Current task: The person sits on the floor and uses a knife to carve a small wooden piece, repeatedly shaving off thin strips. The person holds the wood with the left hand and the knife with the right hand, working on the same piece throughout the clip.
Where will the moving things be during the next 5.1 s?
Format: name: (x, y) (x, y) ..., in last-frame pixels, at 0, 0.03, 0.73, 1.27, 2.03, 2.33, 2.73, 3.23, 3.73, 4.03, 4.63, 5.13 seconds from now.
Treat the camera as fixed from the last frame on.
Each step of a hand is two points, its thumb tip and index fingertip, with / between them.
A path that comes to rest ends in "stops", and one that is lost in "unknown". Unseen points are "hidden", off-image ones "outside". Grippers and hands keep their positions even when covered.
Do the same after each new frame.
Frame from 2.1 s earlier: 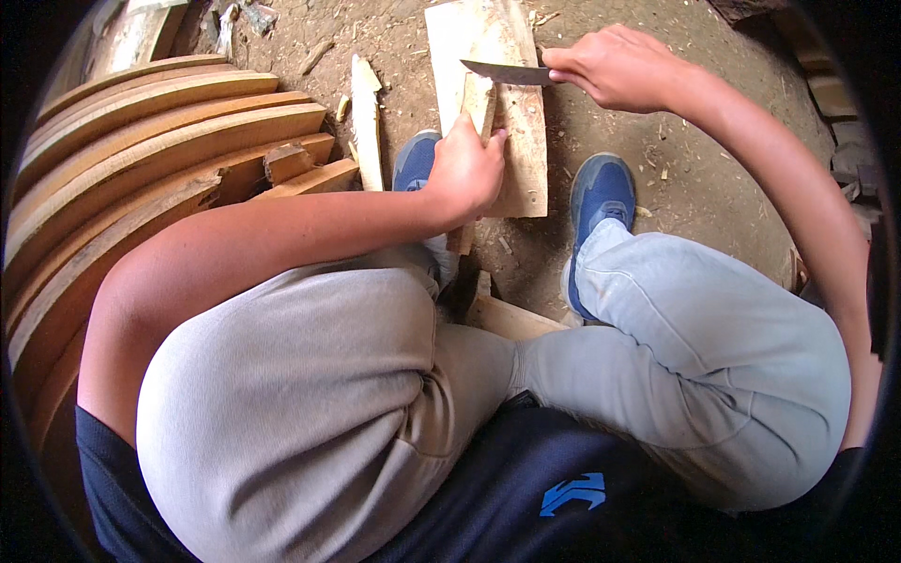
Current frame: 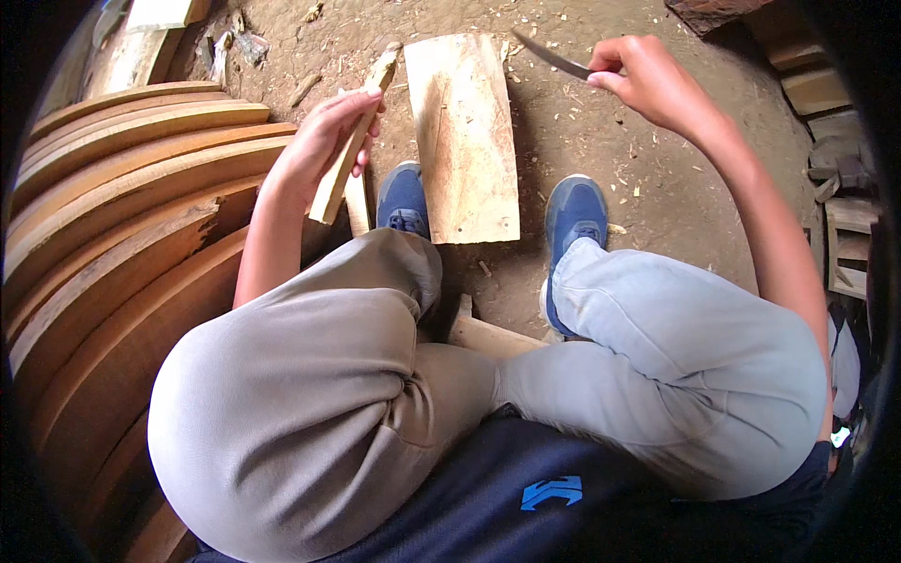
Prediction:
curved knife with wooden handle: (581, 73) (576, 76) (523, 123) (523, 120) (550, 132) (546, 140) (545, 163) (537, 172) (537, 173) (537, 173) (532, 173) (539, 184)
narrow carved wooden stick: (353, 138) (356, 136) (421, 212) (426, 214) (468, 242) (457, 205) (449, 222) stops
left hand: (372, 95)/(380, 114) (371, 92)/(382, 111) (441, 180)/(442, 194) (448, 185)/(445, 201) (487, 217)/(485, 234) (472, 168)/(473, 195) (481, 177)/(464, 214) (478, 189)/(449, 227) (479, 192)/(446, 230) stops
right hand: (589, 88)/(595, 82) (582, 93)/(588, 87) (539, 108)/(549, 113) (539, 106)/(551, 109) (564, 131)/(598, 168) (554, 141)/(586, 173) (556, 163)/(587, 196) (550, 176)/(584, 209) (547, 176)/(587, 206) (544, 176)/(588, 206) (543, 180)/(573, 213) (549, 189)/(576, 221)

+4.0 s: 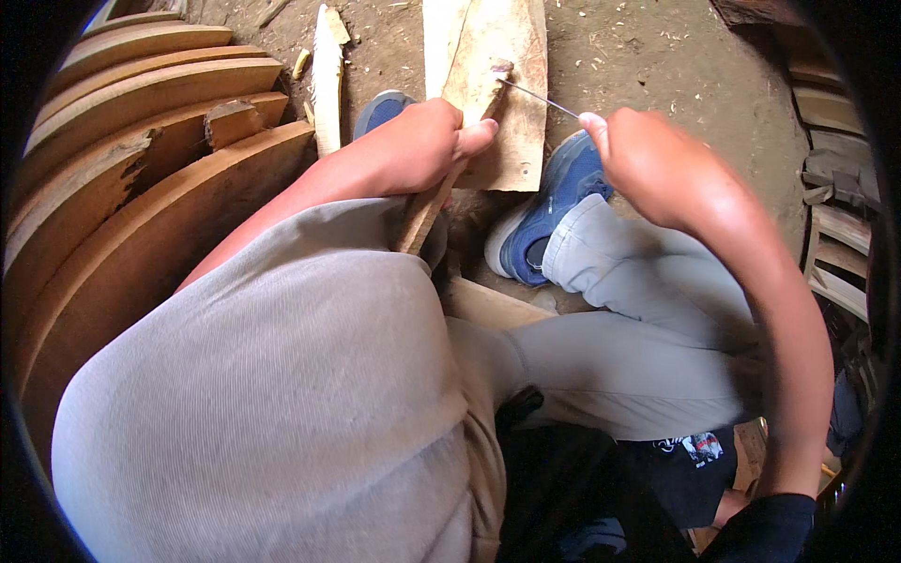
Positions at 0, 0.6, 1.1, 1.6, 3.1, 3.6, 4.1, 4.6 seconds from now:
curved knife with wooden handle: (572, 114) (566, 114) (568, 128) (566, 105) (561, 109) (571, 97) (532, 70) (567, 68)
right hand: (585, 119)/(624, 162) (583, 123)/(604, 166) (584, 135)/(603, 177) (581, 113)/(616, 148) (577, 120)/(591, 139) (592, 100)/(597, 102) (565, 72)/(568, 72) (584, 80)/(587, 89)

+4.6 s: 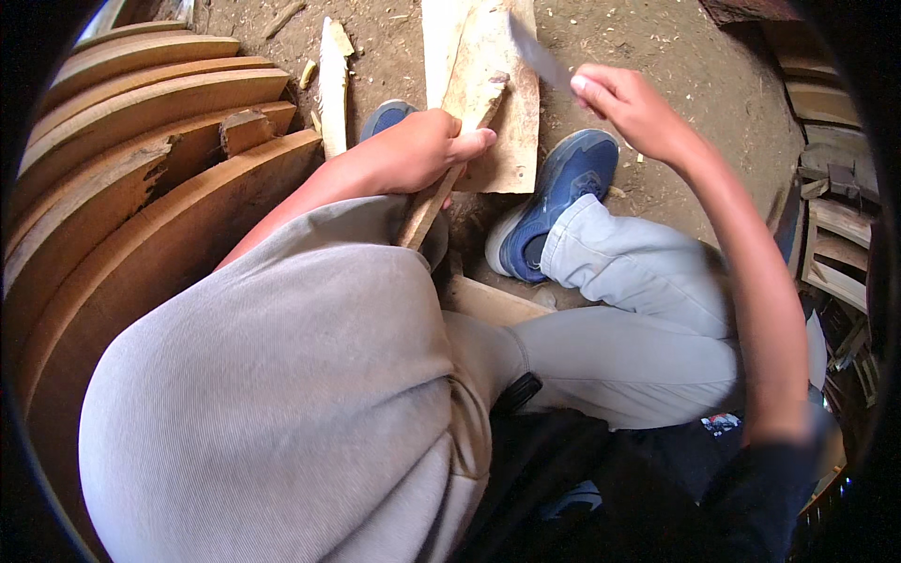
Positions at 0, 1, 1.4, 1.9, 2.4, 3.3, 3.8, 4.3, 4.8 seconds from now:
curved knife with wooden handle: (562, 77) (523, 58) (523, 58) (523, 58) (539, 59) (599, 121) (570, 123) (562, 121) (555, 130)
narrow carved wooden stick: (453, 163) (464, 113) (463, 113) (465, 121) (473, 133) (448, 151) stops
left hand: (501, 138)/(457, 172) (512, 110)/(473, 105) (511, 105)/(463, 106) (510, 98)/(474, 134) (501, 84)/(507, 114) (478, 90)/(478, 135) (483, 100)/(473, 134) (489, 112)/(467, 147) (489, 101)/(470, 141)
right hand: (577, 88)/(581, 96) (531, 41)/(529, 48) (553, 28)/(540, 41) (578, 47)/(587, 33) (538, 81)/(553, 58) (603, 139)/(621, 162) (585, 132)/(593, 166) (577, 136)/(592, 169) (551, 149)/(566, 167)

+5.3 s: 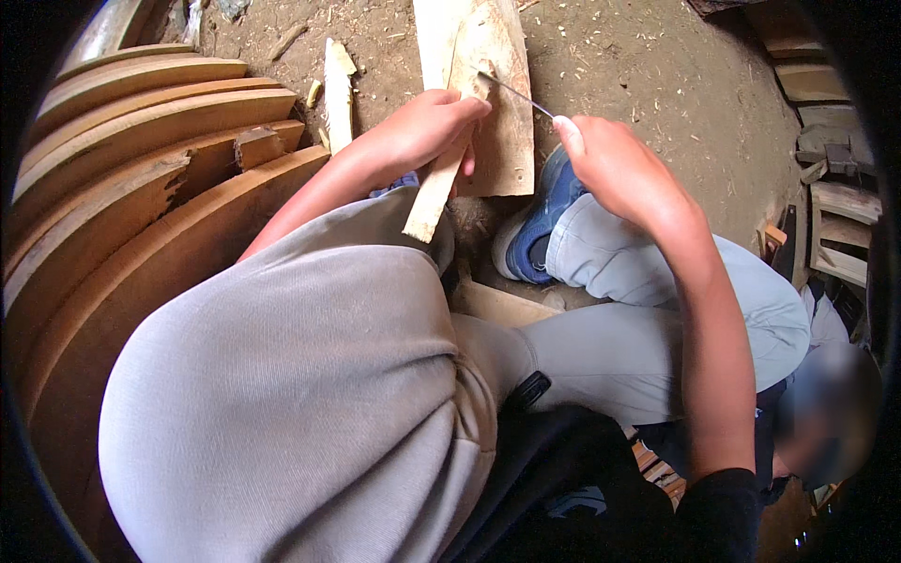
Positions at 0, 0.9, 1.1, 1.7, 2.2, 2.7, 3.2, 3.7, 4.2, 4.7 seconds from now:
narrow carved wooden stick: (446, 160) (427, 163) (426, 166) (430, 164) (425, 169) (422, 169) (428, 165) (438, 161) (431, 161) (426, 163)
left hand: (487, 102)/(480, 132) (482, 124)/(471, 143) (480, 117)/(473, 143) (472, 123)/(465, 142) (459, 127)/(450, 156) (462, 124)/(454, 144) (475, 119)/(462, 145) (477, 124)/(465, 143) (468, 125)/(458, 152) (469, 124)/(457, 144)
right hand: (563, 121)/(574, 150) (552, 118)/(563, 152) (546, 123)/(556, 156) (541, 132)/(565, 162) (546, 180)/(544, 168) (542, 148)/(544, 162) (539, 138)/(553, 162) (559, 144)/(565, 157) (534, 129)/(549, 160) (545, 144)/(555, 168)

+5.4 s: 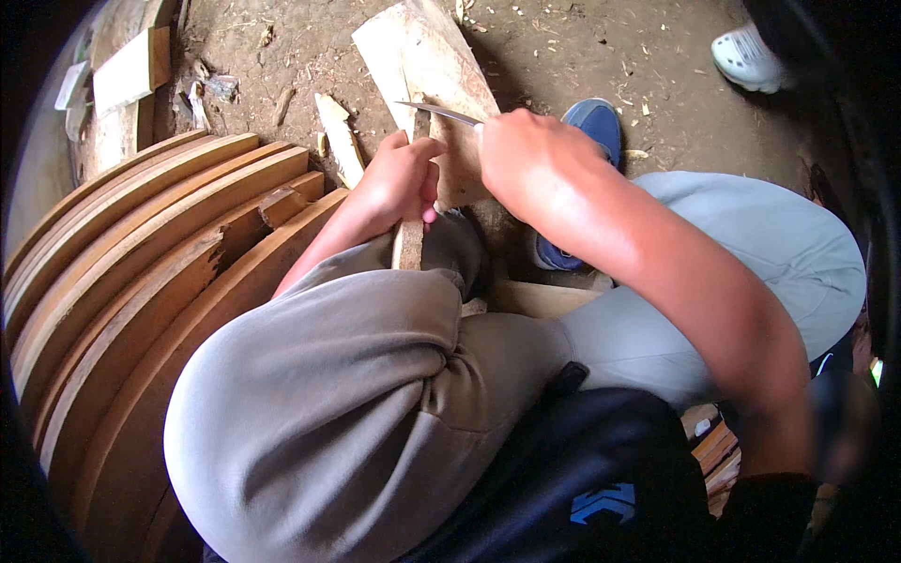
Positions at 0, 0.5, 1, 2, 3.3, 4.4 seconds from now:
curved knife with wooden handle: (473, 122) (492, 124) (482, 120) (499, 114) (487, 129) (485, 124)
right hand: (512, 151)/(516, 159) (506, 125)/(534, 157) (511, 146)/(528, 151) (511, 125)/(538, 145) (513, 157)/(521, 159) (498, 149)/(535, 157)

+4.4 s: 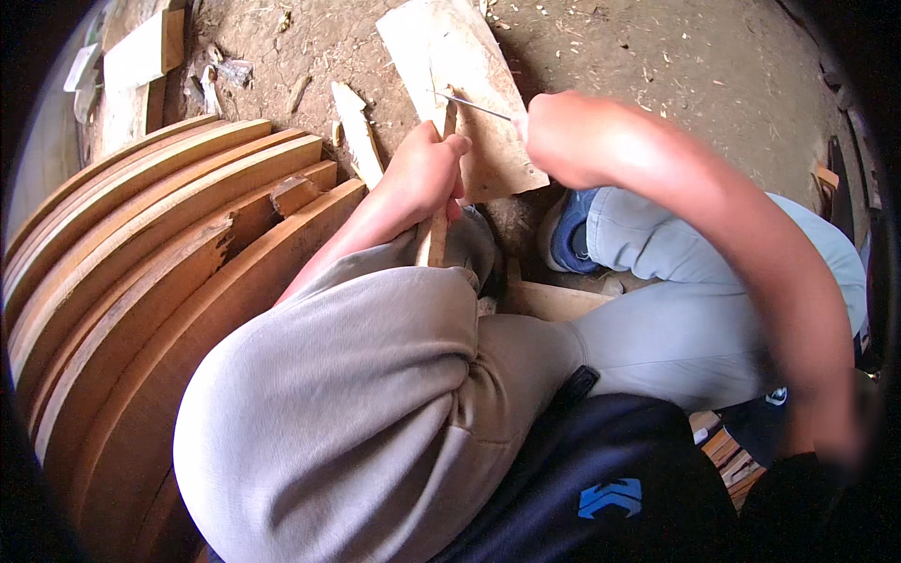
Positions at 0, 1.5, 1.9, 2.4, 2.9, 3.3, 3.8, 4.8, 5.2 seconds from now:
curved knife with wooden handle: (508, 118) (500, 118) (513, 127) (535, 103) (544, 115) (549, 112) (567, 99) (557, 128) (541, 118)
narrow carved wooden stick: (438, 182) (432, 182) (435, 177) (441, 174) (455, 188) (451, 188) (454, 180) (453, 187) (448, 186)
left hand: (465, 136)/(455, 158) (465, 138)/(453, 151) (464, 136)/(453, 161) (477, 140)/(468, 155) (497, 145)/(484, 173) (493, 161)/(479, 186) (485, 174)/(471, 192) stops
right hand: (521, 144)/(558, 154) (552, 170)/(553, 164) (524, 127)/(551, 158) (545, 101)/(579, 136) (559, 112)/(575, 122) (570, 112)/(589, 117) (594, 104)/(610, 111) (588, 134)/(604, 139) (560, 123)/(582, 130)

